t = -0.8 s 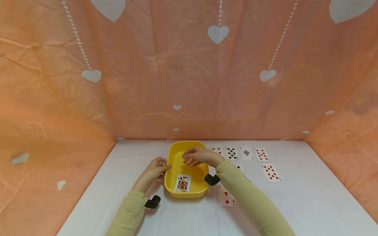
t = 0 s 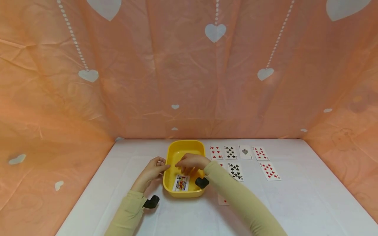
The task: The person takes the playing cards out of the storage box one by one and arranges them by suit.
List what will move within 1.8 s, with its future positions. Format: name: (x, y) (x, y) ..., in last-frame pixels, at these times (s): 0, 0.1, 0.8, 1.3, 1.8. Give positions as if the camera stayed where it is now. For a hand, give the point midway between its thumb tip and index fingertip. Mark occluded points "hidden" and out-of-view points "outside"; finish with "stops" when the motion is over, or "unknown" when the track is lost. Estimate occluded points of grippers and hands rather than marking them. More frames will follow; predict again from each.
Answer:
king of spades playing card: (181, 184) (181, 184) (182, 181) (181, 171) hidden
right hand: (175, 169) (175, 169) (178, 173) (182, 162) unknown

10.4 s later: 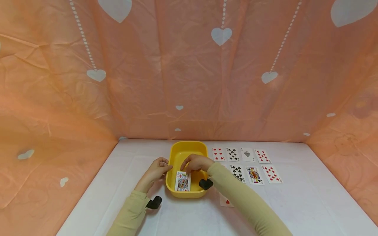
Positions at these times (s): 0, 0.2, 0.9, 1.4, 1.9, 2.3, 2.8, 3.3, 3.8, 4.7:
queen of diamonds playing card: (183, 182) (183, 181) (185, 167) (209, 163) (250, 176) (276, 186) (286, 198) (285, 198) (286, 199) (283, 198)
right hand: (182, 172) (181, 172) (187, 159) (214, 159) (259, 179) (288, 193) (299, 207) stops

